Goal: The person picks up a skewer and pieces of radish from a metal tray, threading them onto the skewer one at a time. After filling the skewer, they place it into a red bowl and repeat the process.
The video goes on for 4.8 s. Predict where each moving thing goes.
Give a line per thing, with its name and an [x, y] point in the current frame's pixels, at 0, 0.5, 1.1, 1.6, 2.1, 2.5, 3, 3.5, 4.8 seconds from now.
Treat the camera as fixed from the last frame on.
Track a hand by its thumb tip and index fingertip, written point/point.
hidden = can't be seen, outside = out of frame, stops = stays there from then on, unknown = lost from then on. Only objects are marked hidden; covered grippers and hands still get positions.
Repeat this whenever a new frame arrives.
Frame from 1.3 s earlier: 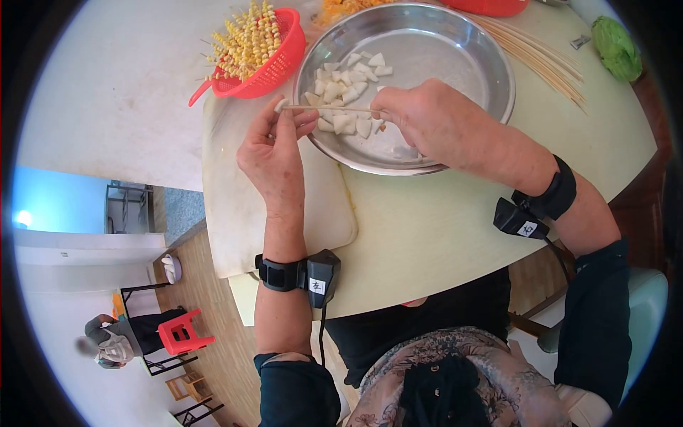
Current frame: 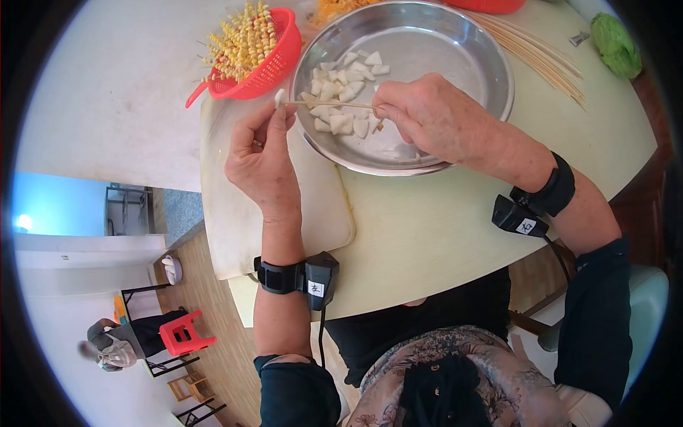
wooden skewer: [350, 105] [359, 107] [351, 112] [315, 94] [303, 98] [309, 91] [290, 118] [380, 0] [367, 21]
white radish piece: [281, 98] [328, 99] [286, 98] [356, 106] [365, 107] [361, 103] [347, 106] hidden hidden
left hand: [280, 110]/[275, 101] [326, 112]/[322, 102] [282, 108]/[278, 101] [353, 121]/[350, 111] [362, 122]/[357, 113] [353, 118]/[346, 106] [251, 107]/[262, 97] [336, 70]/[332, 55] [376, 98]/[370, 65]
right hand: [387, 113]/[397, 114] [383, 113]/[391, 113] [384, 117]/[386, 119] [380, 115]/[380, 119] [384, 117]/[392, 119] [381, 113]/[389, 122] [370, 101]/[379, 89] [418, 18]/[401, 15] [399, 37]/[388, 31]

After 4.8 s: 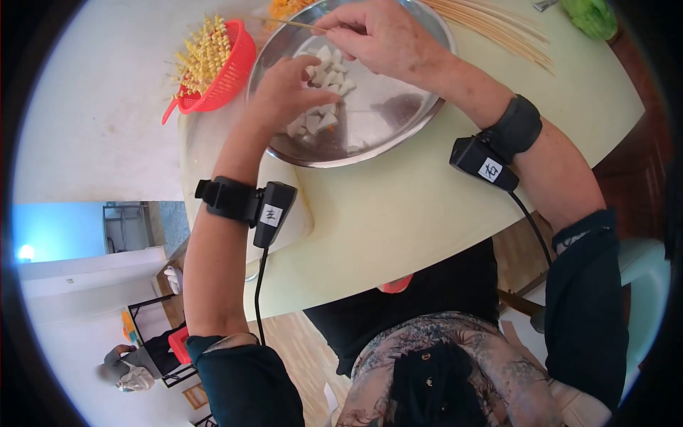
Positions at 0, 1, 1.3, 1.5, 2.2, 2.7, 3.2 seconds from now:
wooden skewer: [293, 23] [294, 25] [291, 25] [292, 26] [266, 42] [269, 36] [285, 66]
handful of white radish pieces: [320, 77] [333, 79] [329, 79] [306, 74] [268, 78] [297, 76] [302, 86]
left hand: [326, 92]/[317, 61] [342, 91]/[328, 76] [327, 83]/[324, 71] [306, 71]/[307, 65] [243, 69]/[264, 62] [268, 69]/[276, 63] [288, 73]/[300, 66]
right hand: [325, 31]/[318, 27] [330, 32]/[318, 29] [329, 33]/[320, 30] [330, 37]/[322, 36] [311, 56]/[311, 58] [307, 67]/[313, 66] [305, 67]/[313, 66]

